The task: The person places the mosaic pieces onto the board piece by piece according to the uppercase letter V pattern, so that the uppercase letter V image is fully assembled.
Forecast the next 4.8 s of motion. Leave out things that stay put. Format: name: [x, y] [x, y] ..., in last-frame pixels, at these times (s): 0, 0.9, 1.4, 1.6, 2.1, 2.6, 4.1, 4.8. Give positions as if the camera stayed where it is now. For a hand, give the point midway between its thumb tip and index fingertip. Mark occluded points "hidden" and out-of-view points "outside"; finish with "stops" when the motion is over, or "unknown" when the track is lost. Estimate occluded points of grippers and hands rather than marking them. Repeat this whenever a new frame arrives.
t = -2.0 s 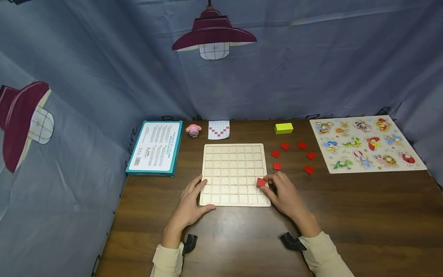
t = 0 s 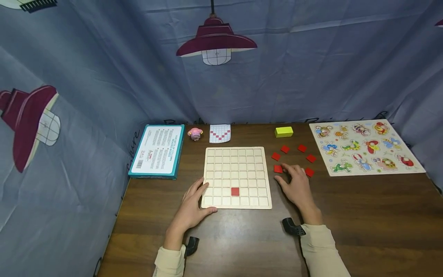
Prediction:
red square mosaic tile: [278, 168] [270, 170] [245, 176] [235, 180] [227, 182] stops
right hand: [283, 170] [278, 173] [251, 178] [242, 182] [233, 183] [232, 183] [318, 175] [317, 174]

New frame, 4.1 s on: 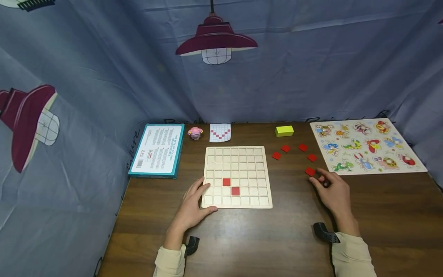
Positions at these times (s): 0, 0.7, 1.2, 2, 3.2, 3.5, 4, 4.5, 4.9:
red square mosaic tile: [310, 172] [309, 171] [308, 172] [287, 169] [220, 174] stops
right hand: [319, 175] [318, 174] [319, 175] [295, 172] [226, 174] [224, 174] [223, 175] [262, 167] [288, 162]

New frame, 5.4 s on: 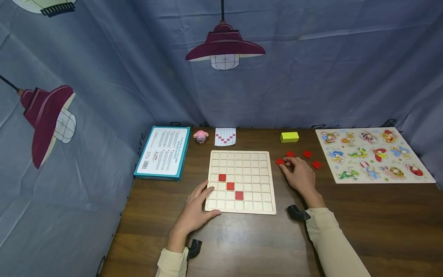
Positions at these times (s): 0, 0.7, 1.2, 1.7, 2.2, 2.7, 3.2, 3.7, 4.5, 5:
red square mosaic tile: [280, 162] [280, 164] [280, 166] [277, 172] [246, 170] [223, 170] [215, 170] stops
right hand: [288, 163] [289, 166] [288, 169] [286, 173] [253, 172] [230, 171] [220, 169] [220, 170] [274, 164] [316, 167]

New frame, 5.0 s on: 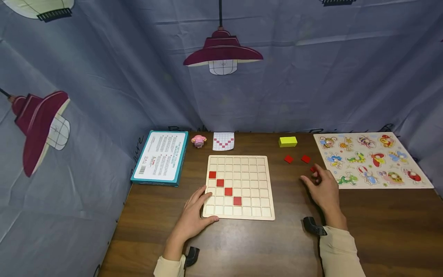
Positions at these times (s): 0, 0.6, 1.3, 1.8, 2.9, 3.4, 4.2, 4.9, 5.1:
red square mosaic tile: [314, 169] [307, 172] [303, 174] [300, 175] [245, 192] stops
right hand: [314, 171] [313, 174] [312, 176] [307, 176] [251, 194] [252, 194] [251, 193] [296, 166] [296, 163]

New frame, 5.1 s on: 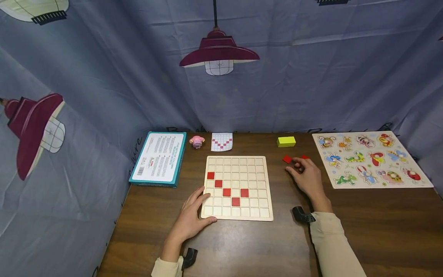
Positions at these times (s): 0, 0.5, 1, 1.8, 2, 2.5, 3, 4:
red square mosaic tile: [287, 159] [287, 160] [286, 163] [254, 183] stops
right hand: [295, 164] [295, 162] [294, 165] [261, 185] [260, 186] [260, 186] [271, 175] [307, 163]

